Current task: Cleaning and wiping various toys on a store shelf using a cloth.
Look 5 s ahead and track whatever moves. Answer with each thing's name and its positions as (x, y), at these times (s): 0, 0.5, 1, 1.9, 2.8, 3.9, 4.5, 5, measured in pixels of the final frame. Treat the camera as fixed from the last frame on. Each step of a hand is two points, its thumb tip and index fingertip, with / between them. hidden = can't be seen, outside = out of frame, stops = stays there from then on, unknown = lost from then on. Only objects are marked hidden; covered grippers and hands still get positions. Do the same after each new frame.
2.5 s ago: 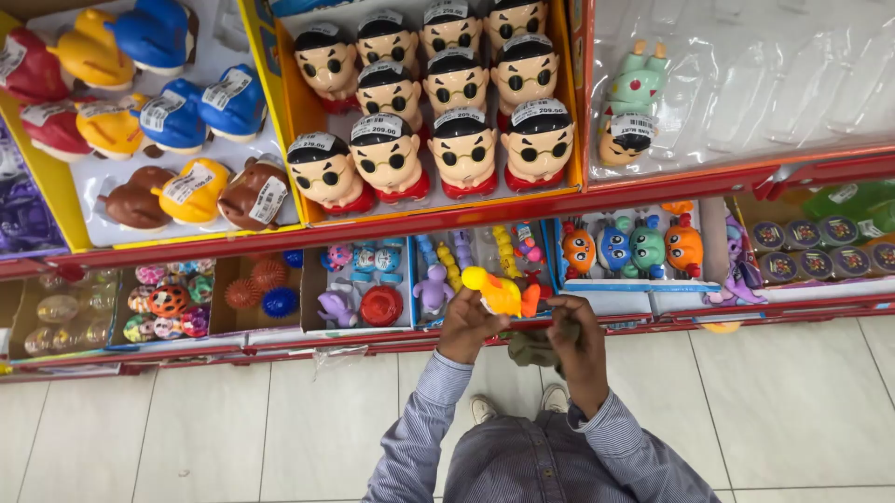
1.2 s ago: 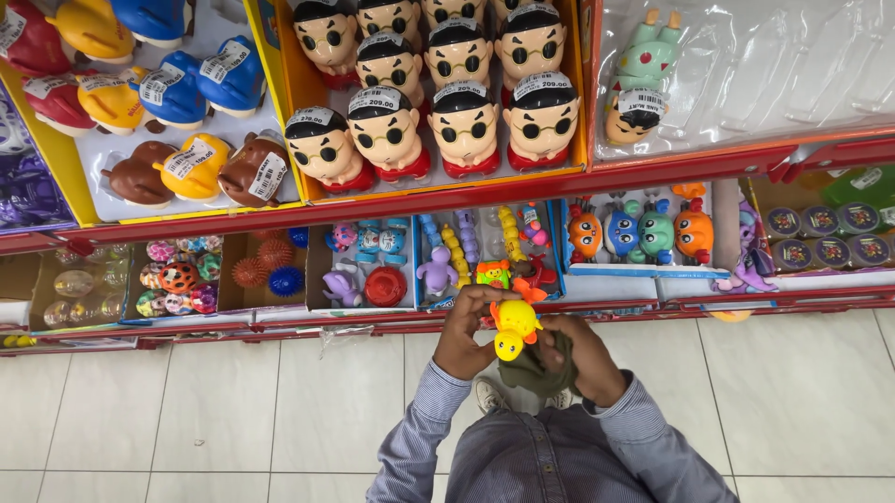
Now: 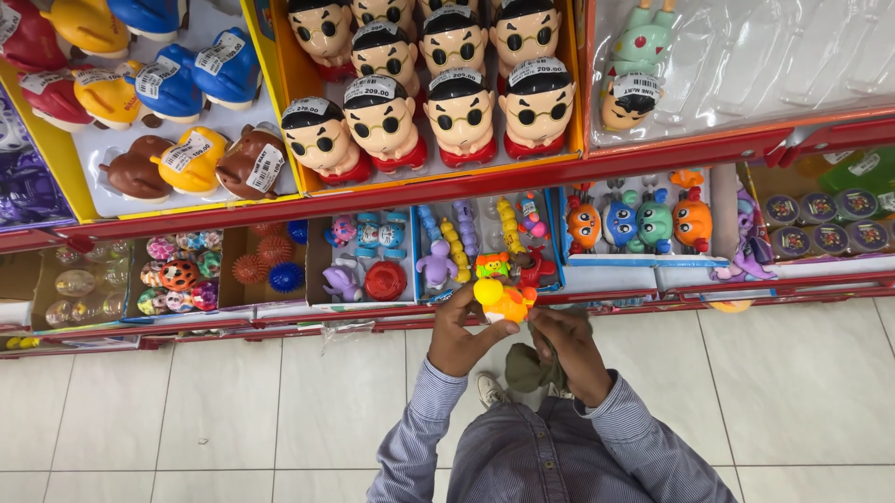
yellow and orange duck toy: (505, 302) (508, 306) (510, 303) (524, 298) (525, 298) (508, 306) (506, 304) (513, 299)
olive green cloth: (530, 367) (521, 362) (540, 370) (530, 363) (538, 370) (549, 363) (518, 367) (526, 361)
left hand: (519, 329)/(503, 284) (432, 291)/(481, 271) (493, 310)/(501, 295) (502, 305)/(510, 291) (503, 306)/(511, 291) (492, 310)/(502, 295) stops
right hand: (537, 314)/(520, 313) (535, 318)/(524, 325) (537, 318)/(530, 332) (551, 314)/(541, 329) (550, 314)/(542, 328) (537, 320)/(524, 323) (533, 317)/(523, 330) (539, 315)/(527, 324)

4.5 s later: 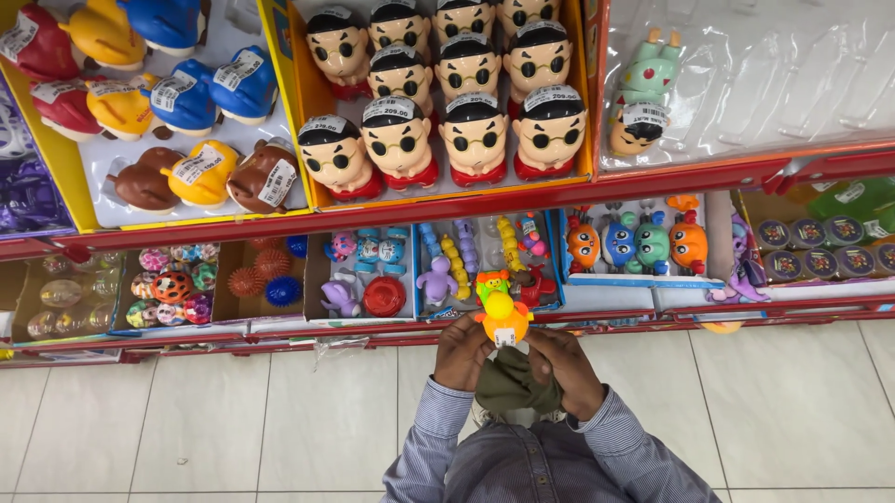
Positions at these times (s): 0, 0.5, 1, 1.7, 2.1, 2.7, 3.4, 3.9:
yellow and orange duck toy: (503, 319) (511, 315) (513, 312) (514, 308) (504, 303) (448, 323) (398, 388) (403, 400)
olive green cloth: (515, 383) (523, 377) (526, 377) (526, 371) (516, 374) (484, 378) (453, 432) (458, 434)
left hand: (486, 324)/(494, 310) (491, 320)/(498, 309) (491, 318)/(498, 304) (491, 319)/(497, 304) (482, 326)/(484, 309) (428, 361)/(423, 342) (378, 421)/(378, 407) (390, 418)/(384, 406)
right hand: (531, 333)/(520, 345) (536, 331)/(524, 339) (537, 328)/(524, 338) (539, 326)/(538, 345) (530, 318)/(530, 332) (472, 323)/(469, 334) (422, 374)/(428, 391) (434, 391)/(431, 398)

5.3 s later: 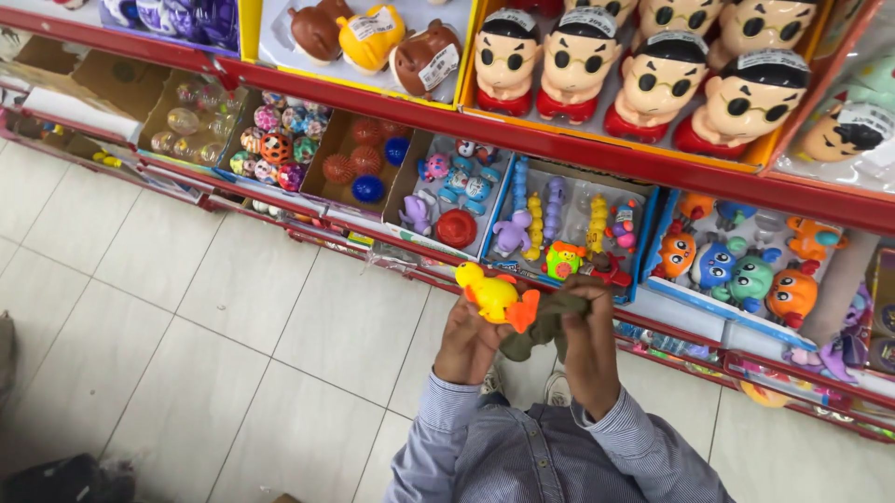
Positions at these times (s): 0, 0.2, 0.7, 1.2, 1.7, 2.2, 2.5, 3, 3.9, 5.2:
yellow and orange duck toy: (495, 298) (501, 290) (511, 296) (511, 296) (533, 234) (584, 226) (590, 245) (582, 232) stops
olive green cloth: (538, 326) (539, 323) (542, 330) (548, 316) (573, 319) (635, 324) (651, 317) (647, 321) (575, 271) (538, 277)
purple caterpillar toy: (554, 208) (554, 208) (554, 208) (554, 208) (554, 208) hidden hidden hidden (546, 247) (509, 240)
left hand: (475, 314)/(497, 275) (500, 304)/(490, 268) (529, 327)/(505, 275) (512, 323)/(505, 280) (544, 253)/(523, 228) (592, 238)/(571, 214) (592, 251)/(574, 233) (568, 229)/(560, 221) (552, 265)/(547, 240) (515, 272)/(517, 229)
right hand: (566, 310)/(569, 297) (550, 317)/(553, 298) (551, 321)/(553, 299) (553, 295)/(553, 278) (638, 312)/(641, 308) (676, 301)/(678, 288) (685, 280)/(683, 270) (674, 286)/(669, 281) (579, 242)/(587, 231) (544, 255)/(551, 244)

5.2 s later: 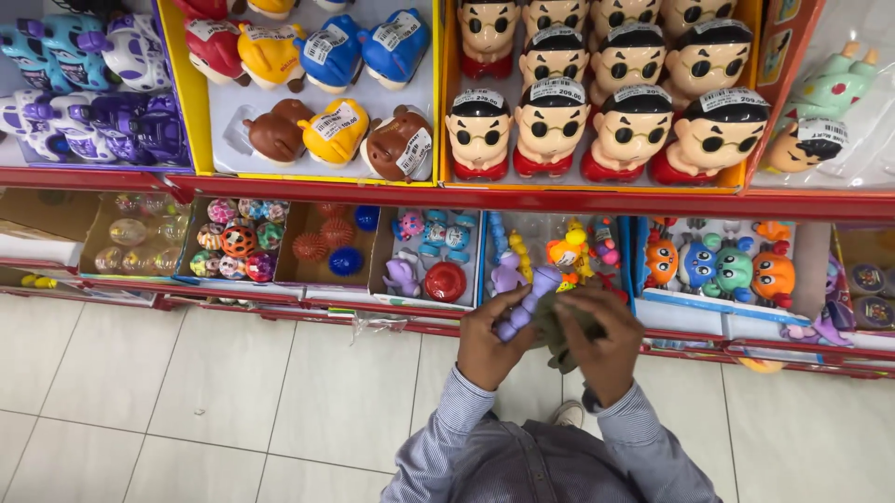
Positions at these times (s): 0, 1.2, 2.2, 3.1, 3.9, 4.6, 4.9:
olive green cloth: (562, 333) (571, 361) (582, 346) (553, 348) (554, 337) (604, 349) (602, 349)
purple caterpillar toy: (527, 303) (559, 305) (558, 298) (514, 281) (558, 255) (561, 258) (573, 275)
left hand: (535, 330)/(527, 286) (551, 332)/(547, 299) (551, 325)/(545, 293) (499, 292)/(498, 271) (501, 260)/(519, 256) (537, 269)/(536, 244) (549, 288)/(556, 260)
right hand: (562, 308)/(567, 297) (586, 313)/(574, 334) (606, 319)/(616, 299) (571, 336)/(565, 324) (547, 347)/(546, 328) (627, 344)/(639, 330) (619, 341)/(632, 327)

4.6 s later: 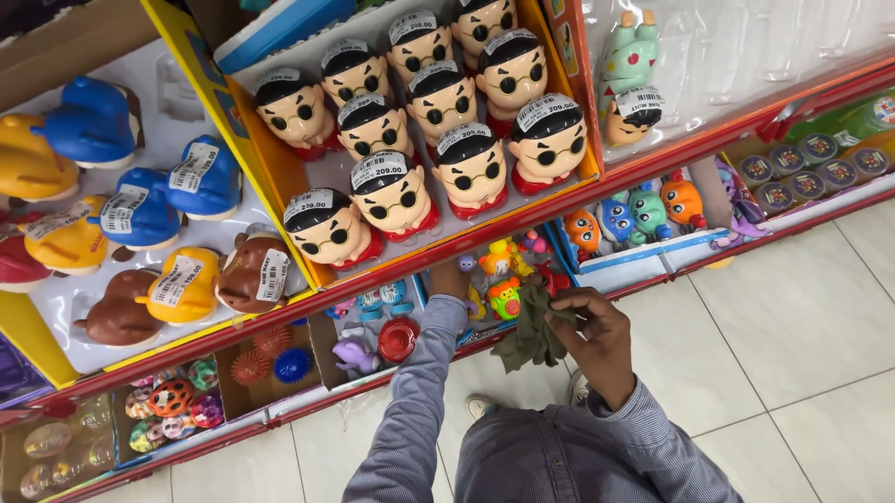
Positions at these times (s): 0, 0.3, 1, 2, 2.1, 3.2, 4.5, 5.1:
olive green cloth: (533, 333) (532, 333) (517, 333) (534, 320) (534, 320) (526, 323) (507, 327) (480, 353)
purple dinosaur toy: (423, 301) (423, 301) (453, 308) (458, 241) (455, 243) (476, 228) stops
yellow caterpillar toy: (475, 302) (475, 302) (475, 302) (475, 302) (475, 302) (458, 282) (430, 297) (398, 387)
left hand: (468, 270)/(457, 248) (482, 286)/(476, 257) (469, 310)/(448, 298) (472, 234)/(455, 226) (467, 234)/(451, 221) (480, 285)/(476, 255) (459, 288)/(435, 276) (460, 332)/(437, 308)
right hand: (551, 319)/(555, 303) (543, 319)/(548, 302) (533, 305)/(533, 287) (560, 297)/(559, 289) (560, 296)/(559, 288) (544, 296)/(544, 277) (527, 297)/(528, 273) (477, 331)/(469, 313)

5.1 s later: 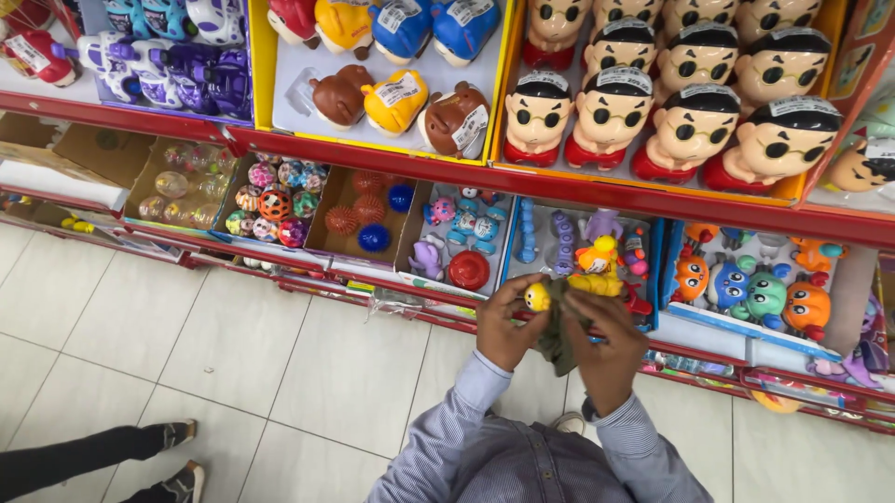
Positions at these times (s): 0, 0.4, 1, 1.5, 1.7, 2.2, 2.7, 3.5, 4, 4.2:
olive green cloth: (561, 333) (567, 336) (558, 351) (547, 337) (553, 337) (541, 348) (593, 344) (608, 347) (593, 334) (579, 345)
yellow caterpillar toy: (538, 296) (552, 313) (545, 321) (503, 319) (507, 317) (500, 290) (548, 268) (559, 261) stops
blue caterpillar toy: (527, 231) (527, 231) (527, 231) (527, 231) (527, 231) (527, 231) (527, 231) (523, 225) (568, 273) (578, 293)
left hand: (547, 307)/(540, 274) (540, 322)/(559, 289) (560, 331)/(542, 295) (517, 309)/(516, 274) (541, 320)/(523, 273) (483, 277)/(475, 248) (556, 255)/(539, 237) (543, 245)/(520, 240) (551, 287)/(548, 280) (573, 309)/(564, 295)
right hand: (568, 314)/(573, 293) (582, 314)/(588, 294) (571, 324)/(577, 305) (553, 314)/(556, 297) (555, 312)/(558, 294) (551, 327)/(556, 314) (623, 333)/(634, 320) (640, 335)/(652, 323) (640, 298)/(652, 283) (613, 305)/(616, 287)

